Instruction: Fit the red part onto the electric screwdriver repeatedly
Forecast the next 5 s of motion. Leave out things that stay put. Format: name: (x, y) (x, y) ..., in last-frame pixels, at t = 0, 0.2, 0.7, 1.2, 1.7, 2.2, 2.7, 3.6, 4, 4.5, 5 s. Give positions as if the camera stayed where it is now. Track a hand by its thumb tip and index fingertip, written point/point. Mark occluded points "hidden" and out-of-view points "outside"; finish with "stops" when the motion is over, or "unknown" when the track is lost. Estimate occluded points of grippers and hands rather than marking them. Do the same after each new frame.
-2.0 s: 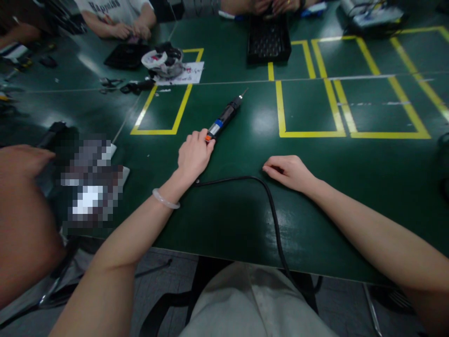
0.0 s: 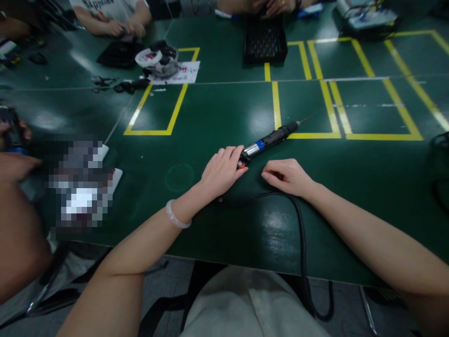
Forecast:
black and blue corded electric screwdriver: (256, 148) (230, 133) (164, 113) (147, 109) (148, 109) (176, 119) (238, 141) (261, 152) (262, 152) (251, 147) (194, 123)
small red part: (241, 166) (219, 150) (181, 137) (148, 125) (150, 124) (175, 133) (233, 157) (254, 174) (250, 175) (239, 164) hidden
left hand: (244, 168)/(242, 148) (224, 153)/(219, 136) (168, 128)/(155, 123) (155, 122)/(139, 119) (159, 119)/(141, 120) (179, 136)/(167, 128) (231, 160)/(227, 144) (252, 179)/(250, 153) (254, 180)/(250, 153) (241, 167)/(239, 147) (193, 141)/(184, 129)
right hand: (262, 175)/(268, 180) (262, 173)/(267, 179) (261, 173)/(265, 178) (261, 172)/(264, 178) (262, 172)/(258, 175) (265, 170)/(259, 175) (260, 171)/(254, 165) (256, 178)/(255, 176) (255, 184)/(250, 180) (256, 180)/(249, 174) (258, 174)/(254, 176)

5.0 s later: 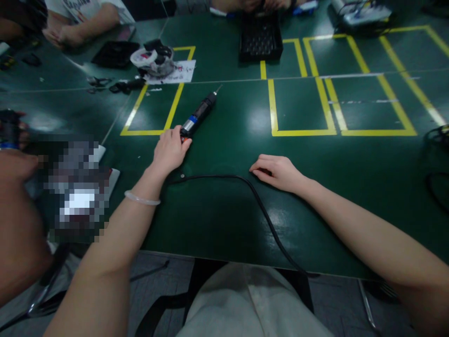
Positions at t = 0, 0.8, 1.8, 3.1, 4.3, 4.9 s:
black and blue corded electric screwdriver: (191, 123) (141, 109) (190, 123) (257, 153) stops
small red part: hidden hidden (184, 134) (250, 176) hidden hidden
left hand: (190, 141)/(181, 129) (151, 116)/(135, 119) (189, 138)/(182, 129) (249, 182)/(245, 154) (251, 186)/(245, 154) (247, 174)/(244, 154)
right hand: (255, 172)/(251, 174) (254, 171)/(250, 173) (253, 171)/(250, 173) (251, 181)/(251, 179) (248, 185)/(251, 184) (256, 174)/(255, 177)

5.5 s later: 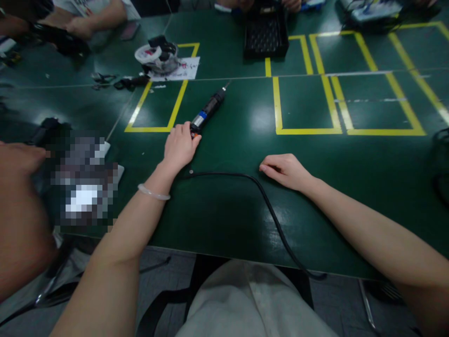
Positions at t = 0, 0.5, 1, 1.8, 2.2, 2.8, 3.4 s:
black and blue corded electric screwdriver: (200, 119) (155, 105) (156, 105) (210, 123) (257, 144) (264, 148) (264, 149)
small red part: hidden hidden (150, 114) (199, 134) (246, 159) (256, 163) (250, 169)
left hand: (199, 136)/(190, 126) (159, 119)/(148, 117) (156, 116)/(148, 118) (205, 137)/(200, 133) (248, 163)/(244, 147) (255, 175)/(251, 150) (255, 177)/(251, 150)
right hand: (260, 168)/(263, 175) (259, 168)/(261, 174) (258, 169)/(260, 174) (258, 167)/(260, 173) (257, 169)/(250, 158) (256, 164)/(261, 164) (256, 176)/(251, 174)

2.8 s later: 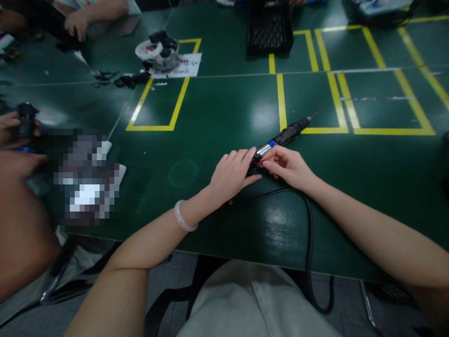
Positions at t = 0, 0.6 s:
right hand: (261, 164)/(265, 164) (260, 177)/(255, 175)

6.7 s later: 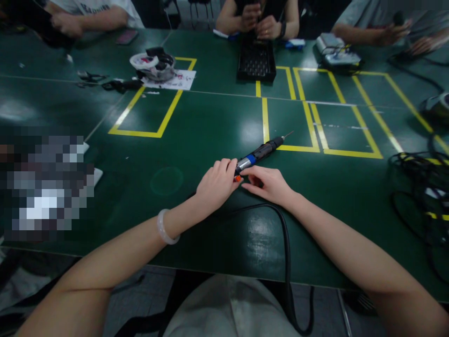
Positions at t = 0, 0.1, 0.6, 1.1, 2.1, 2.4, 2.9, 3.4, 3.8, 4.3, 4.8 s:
black and blue corded electric screwdriver: (248, 161) (253, 163) (253, 164) (253, 163) (242, 158) (205, 138) (148, 112) (143, 112) (142, 112) (147, 116) (181, 132)
small red part: (238, 179) (243, 182) (246, 182) (241, 184) hidden hidden hidden (142, 126) (142, 125) (140, 125) (173, 143)
left hand: (237, 179)/(236, 162) (240, 181)/(240, 164) (240, 189)/(243, 164) (240, 190)/(242, 164) (232, 177)/(230, 156) (200, 155)/(193, 139) (150, 129)/(135, 122) (148, 128)/(129, 120) (151, 130)/(128, 121) (147, 126)/(136, 126) (181, 145)/(174, 138)
right hand: (243, 184)/(241, 177) (243, 186)/(241, 182) (246, 187)/(246, 186) (244, 194)/(243, 191) (250, 179)/(254, 186) stops

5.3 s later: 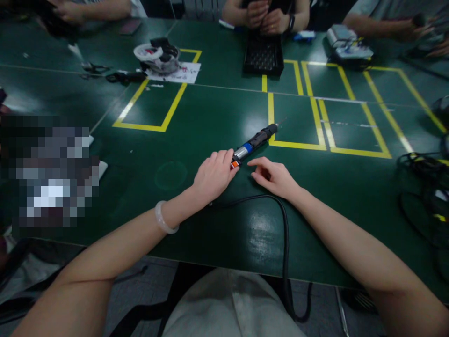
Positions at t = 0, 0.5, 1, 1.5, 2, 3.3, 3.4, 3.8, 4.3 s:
black and blue corded electric screwdriver: (243, 151) (259, 156) (259, 157) (260, 157) (259, 157) (153, 110) (143, 106) stops
small red part: (235, 165) (251, 173) (251, 175) (247, 177) (249, 178) hidden hidden (147, 120) (141, 115)
left hand: (235, 167)/(234, 153) (250, 179)/(248, 158) (248, 182)/(247, 157) (250, 184)/(246, 156) (247, 178)/(245, 156) unknown
right hand: (253, 175)/(248, 167) (250, 175)/(252, 174) (251, 181)/(252, 178) (251, 183)/(248, 182) (251, 180)/(250, 179) stops

